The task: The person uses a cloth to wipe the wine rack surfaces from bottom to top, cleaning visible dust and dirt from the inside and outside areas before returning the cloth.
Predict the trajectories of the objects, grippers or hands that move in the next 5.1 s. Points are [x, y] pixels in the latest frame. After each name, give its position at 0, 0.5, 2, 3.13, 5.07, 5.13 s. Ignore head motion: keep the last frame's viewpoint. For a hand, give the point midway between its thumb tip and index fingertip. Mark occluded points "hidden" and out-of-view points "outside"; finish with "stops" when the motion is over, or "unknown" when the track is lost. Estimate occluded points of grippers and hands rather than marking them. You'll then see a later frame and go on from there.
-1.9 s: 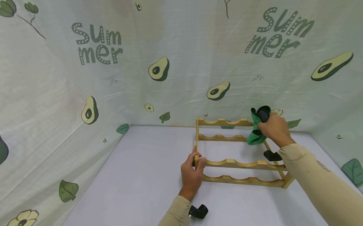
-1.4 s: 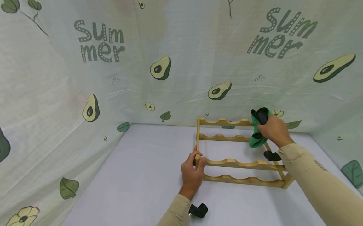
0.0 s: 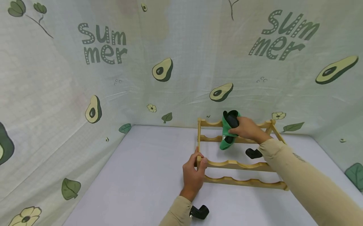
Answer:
green cloth with black trim: [229, 129] [220, 128] [217, 125] [257, 128] hidden hidden
right hand: [234, 126] [223, 127] [224, 123] [275, 121] unknown

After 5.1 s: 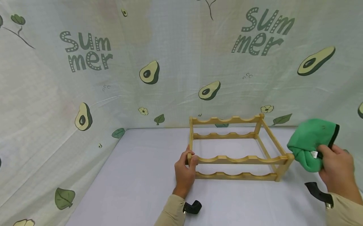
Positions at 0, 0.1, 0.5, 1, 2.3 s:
wooden wine rack: [236, 149] [236, 149] [231, 147] [225, 145] [226, 143]
left hand: [196, 157] [196, 156] [191, 150] [181, 143] [270, 160]

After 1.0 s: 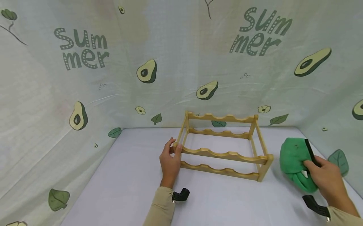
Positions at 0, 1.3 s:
left hand: [179, 143] [267, 160]

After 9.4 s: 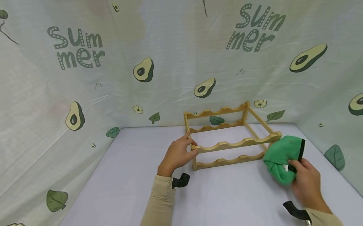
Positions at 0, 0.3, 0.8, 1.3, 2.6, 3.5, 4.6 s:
green cloth with black trim: hidden [275, 162] [247, 162] [226, 163] [206, 161] [203, 158] [210, 161]

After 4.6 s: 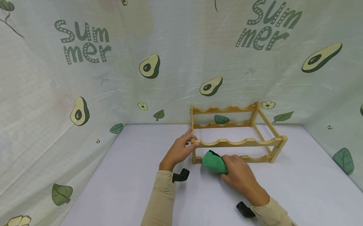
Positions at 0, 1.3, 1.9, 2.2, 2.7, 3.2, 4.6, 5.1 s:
green cloth with black trim: [214, 162] [209, 159] [218, 159] [225, 158] [233, 157] [237, 157] [259, 156] [258, 156]
right hand: [225, 168] [213, 164] [223, 164] [230, 163] [240, 163] [247, 161] [271, 159] [270, 159]

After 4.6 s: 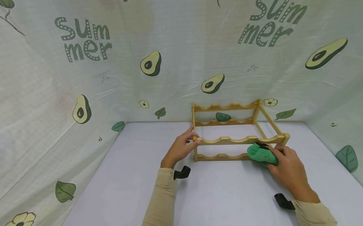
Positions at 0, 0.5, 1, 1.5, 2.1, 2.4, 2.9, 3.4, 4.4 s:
green cloth with black trim: [261, 154] [260, 154] [253, 155] [247, 155] [234, 157] [229, 156] [223, 156] [222, 155] [203, 160]
right hand: [274, 157] [272, 157] [266, 161] [259, 161] [246, 162] [240, 161] [234, 161] [232, 160] [213, 163]

